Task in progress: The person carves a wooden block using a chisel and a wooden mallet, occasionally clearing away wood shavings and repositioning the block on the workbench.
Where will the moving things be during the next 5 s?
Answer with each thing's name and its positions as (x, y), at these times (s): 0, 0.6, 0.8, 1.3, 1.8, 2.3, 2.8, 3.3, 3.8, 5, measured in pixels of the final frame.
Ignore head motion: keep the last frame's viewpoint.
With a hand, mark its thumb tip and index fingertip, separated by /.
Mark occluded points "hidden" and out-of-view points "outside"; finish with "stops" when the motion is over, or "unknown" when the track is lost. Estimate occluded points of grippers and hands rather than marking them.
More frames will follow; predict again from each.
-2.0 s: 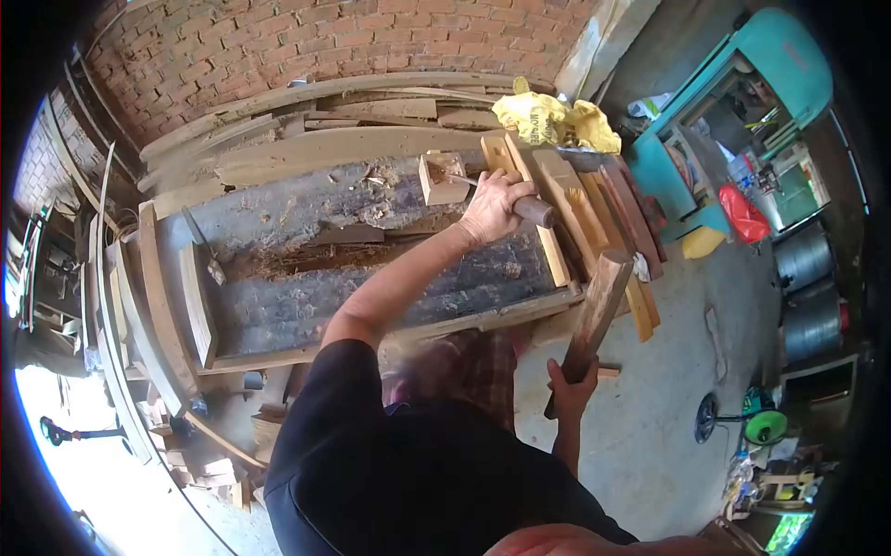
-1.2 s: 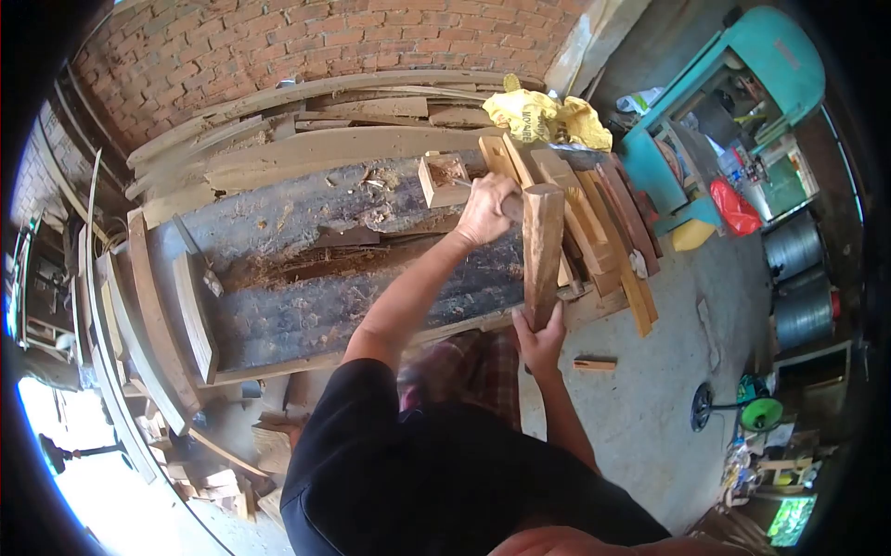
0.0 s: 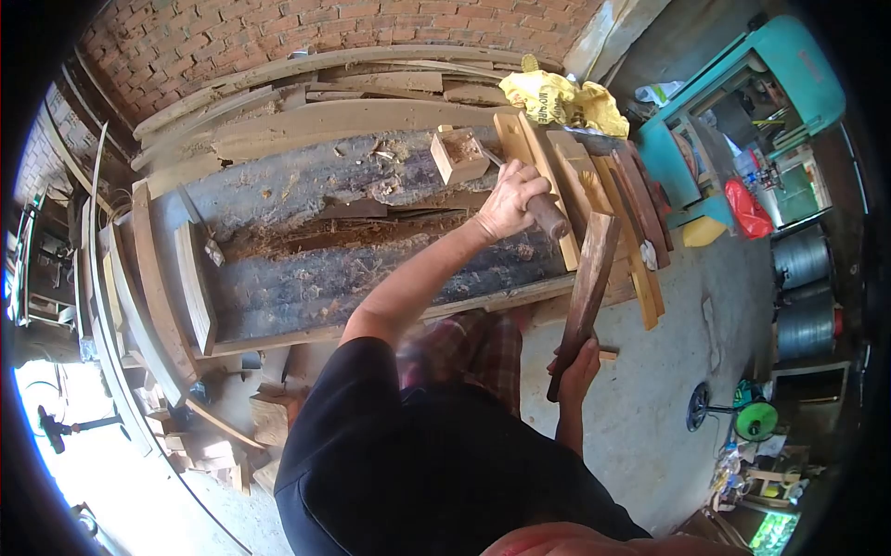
wood-handled chisel: (529, 197) (520, 179) (515, 175) (501, 204) (516, 168) (510, 193) (500, 197) (499, 275) (489, 273) (631, 240)
club-shaped wooden mallet: (585, 302) (546, 297) (598, 281) (589, 286) (620, 287) (576, 245) (589, 279) (545, 360) (555, 367) (604, 248)
left hand: (540, 207)/(546, 195) (533, 186)/(532, 171) (528, 186)/(527, 171) (522, 214)/(519, 200) (523, 176)/(524, 162) (516, 198)/(519, 183) (510, 206)/(513, 192) (496, 288)/(516, 281) (501, 285)/(508, 273) (643, 258)/(653, 233)
right hand: (592, 340)/(585, 324) (554, 345)/(559, 323) (573, 342)/(593, 316) (546, 324)/(565, 315) (573, 329)/(592, 316) (536, 290)/(561, 276) (550, 309)/(566, 308) (522, 389)/(541, 381) (538, 396)/(557, 384) (620, 272)/(595, 262)

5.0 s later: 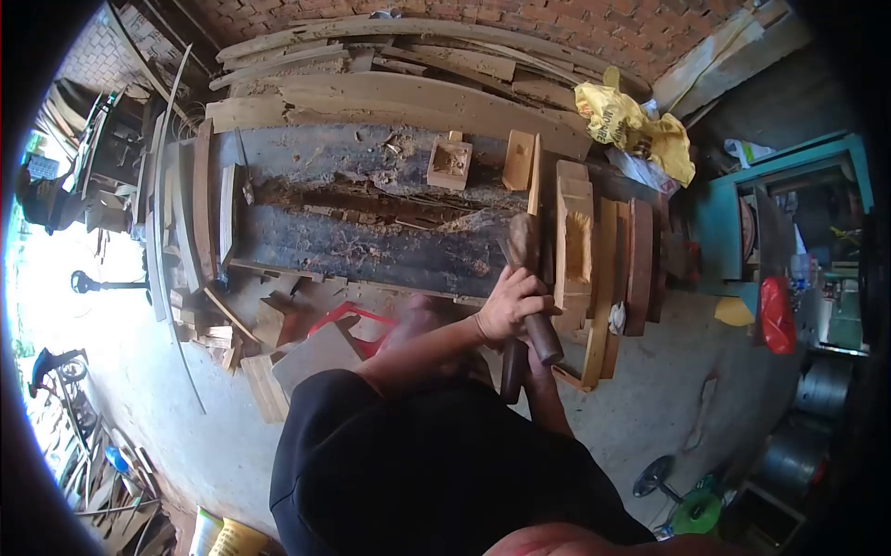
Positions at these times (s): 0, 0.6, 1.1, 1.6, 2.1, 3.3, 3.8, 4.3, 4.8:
wood-handled chisel: (529, 306) (430, 184) (447, 166) (446, 157) (492, 212) (465, 188) (462, 194) stops
club-shaped wooden mallet: (519, 299) (597, 296) (533, 291) (531, 272) (548, 272) (506, 252) (537, 254) (574, 293) (540, 275)
left hand: (539, 326)/(554, 310) (467, 181)/(437, 160) (464, 182)/(435, 147) (454, 175)/(457, 147) (499, 225)/(503, 208) (483, 202)/(474, 187) (482, 202)/(472, 190) (475, 203)/(467, 189) (474, 202)/(471, 186)
right hand: (516, 328)/(509, 307) (544, 325)/(569, 310) (499, 310)/(523, 303) (494, 290)/(520, 286) (519, 285)/(536, 288) (487, 275)/(513, 266) (501, 275)/(527, 270) (491, 280)/(524, 255) (488, 286)/(533, 265)

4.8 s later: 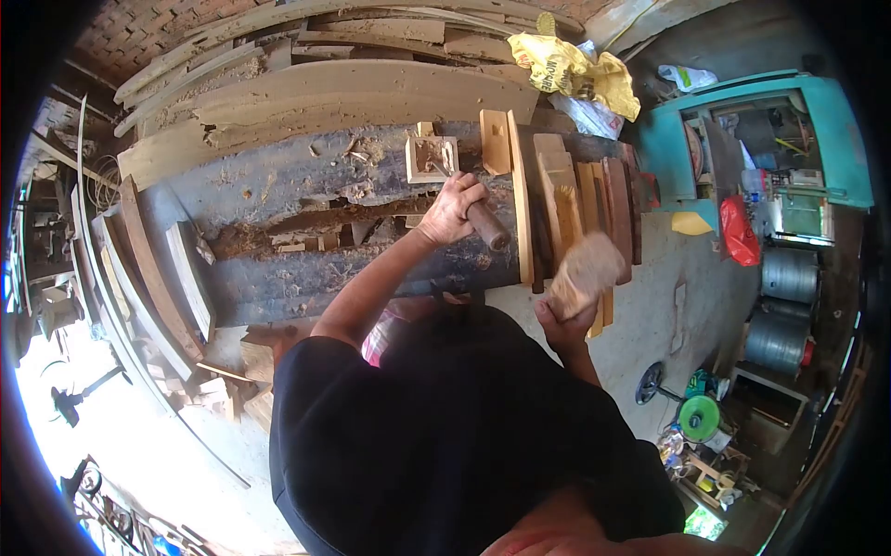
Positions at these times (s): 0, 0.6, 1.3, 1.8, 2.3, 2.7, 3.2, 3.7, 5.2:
wood-handled chisel: (471, 208) (459, 194) (457, 212) (458, 219) (464, 213) (454, 202) (455, 198) (479, 193) (407, 220)
club-shaped wooden mallet: (579, 284) (597, 264) (561, 269) (532, 298) (564, 250) (601, 310) (512, 243) (624, 269) (483, 273)
left hand: (488, 215)/(485, 200) (474, 208)/(476, 190) (480, 219)/(469, 204) (477, 229)/(470, 212) (482, 222)/(478, 207) (469, 214)/(468, 196) (476, 215)/(475, 200) (494, 201)/(497, 181) (429, 220)/(429, 201)
right hand: (535, 305)/(567, 273) (542, 304)/(572, 268) (521, 292)/(545, 265) (508, 308)/(522, 280) (536, 286)/(558, 266) (535, 298)/(542, 260) (504, 280)/(524, 253) (562, 285)/(582, 270) (481, 298)/(501, 265)

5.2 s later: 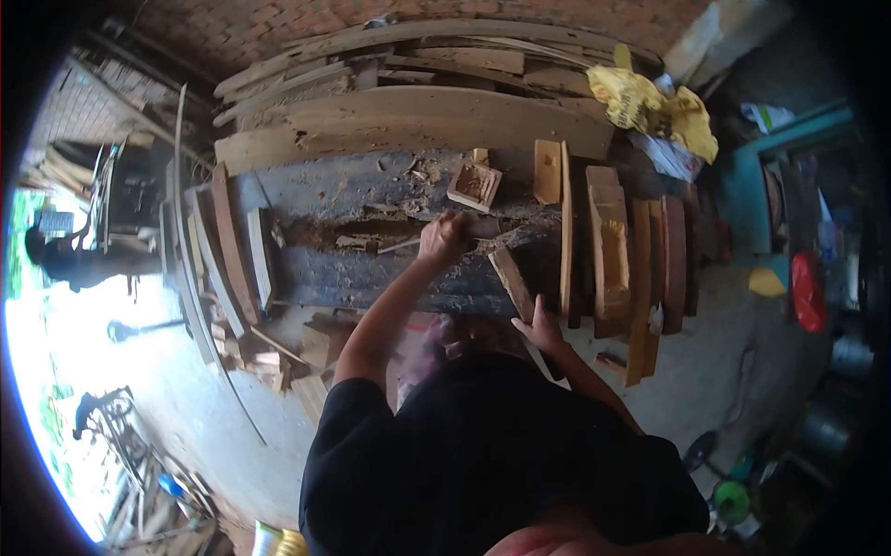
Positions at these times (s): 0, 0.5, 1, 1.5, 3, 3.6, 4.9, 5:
wood-handled chisel: (445, 235) (464, 195) (470, 195) (476, 175) (492, 235) (491, 235) (503, 242) (503, 243)
club-shaped wooden mallet: (521, 299) (520, 296) (521, 293) (523, 293) (598, 389) (596, 320) (557, 323) (559, 345)
left hand: (467, 238)/(467, 221) (493, 204)/(459, 175) (480, 224)/(486, 178) (491, 197)/(488, 154) (517, 250)/(505, 234) (507, 249)/(503, 233) (517, 251)/(513, 238) (516, 251)/(513, 238)
right hand: (514, 322)/(541, 294) (511, 320)/(542, 298) (511, 316)/(541, 296) (511, 321)/(539, 304) (534, 335)/(549, 325) (528, 326)/(554, 318) (518, 331)/(543, 319) (518, 325)/(539, 314)

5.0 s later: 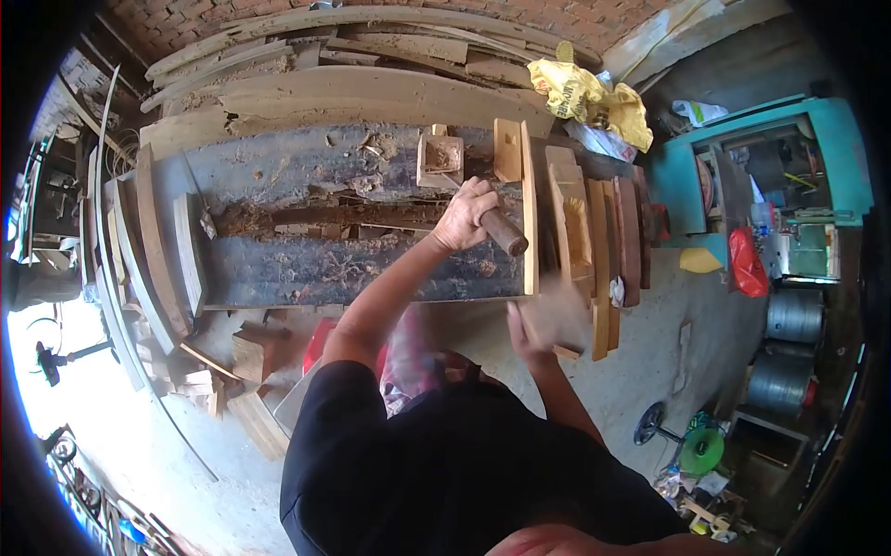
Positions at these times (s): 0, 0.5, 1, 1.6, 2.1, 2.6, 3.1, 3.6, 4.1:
wood-handled chisel: (484, 214) (481, 217) (478, 228) (484, 220) (484, 205) (474, 220) (435, 121) (441, 138) (448, 203)
club-shaped wooden mallet: (551, 318) (530, 275) (528, 304) (538, 285) (488, 264) (477, 158) (474, 173) (492, 198) (512, 254)
left hand: (497, 223)/(497, 208) (500, 227)/(498, 212) (490, 240)/(491, 228) (498, 227)/(497, 216) (503, 210)/(495, 198) (496, 233)/(492, 215) (465, 135)/(458, 126) (478, 143)/(465, 134) (474, 212)/(463, 196)
right hand: (504, 303)/(527, 289) (502, 304)/(532, 290) (486, 313)/(513, 300) (506, 306)/(530, 298) (473, 258)/(501, 244) (460, 177)/(486, 172) (455, 176)/(477, 180) (478, 210)/(498, 206) (491, 277)/(512, 268)

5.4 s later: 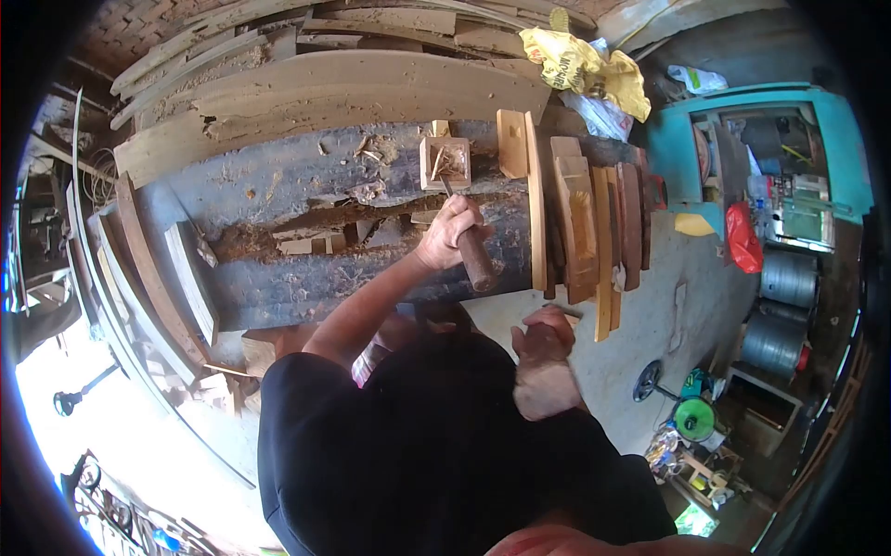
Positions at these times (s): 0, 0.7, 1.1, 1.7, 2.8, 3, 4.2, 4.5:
wood-handled chisel: (465, 236) (457, 145) (491, 216) (481, 227) (397, 167) (406, 173) (418, 157) (416, 154)
club-shaped wooden mallet: (544, 373) (558, 283) (555, 299) (530, 295) (512, 260) (511, 256) (511, 241) (511, 241)
left hand: (489, 237)/(479, 226) (488, 147)/(475, 142) (518, 220)/(509, 208) (500, 226)/(494, 217) (423, 174)/(404, 164) (434, 176)/(415, 163) (441, 157)/(428, 152) (439, 152)/(435, 148)
right hand: (507, 325)/(531, 314) (520, 305)/(540, 291) (520, 319)/(547, 299) (513, 319)/(539, 296) (498, 272)/(519, 269) (498, 244)/(519, 234) (488, 158)/(491, 160) (444, 166)/(462, 171)

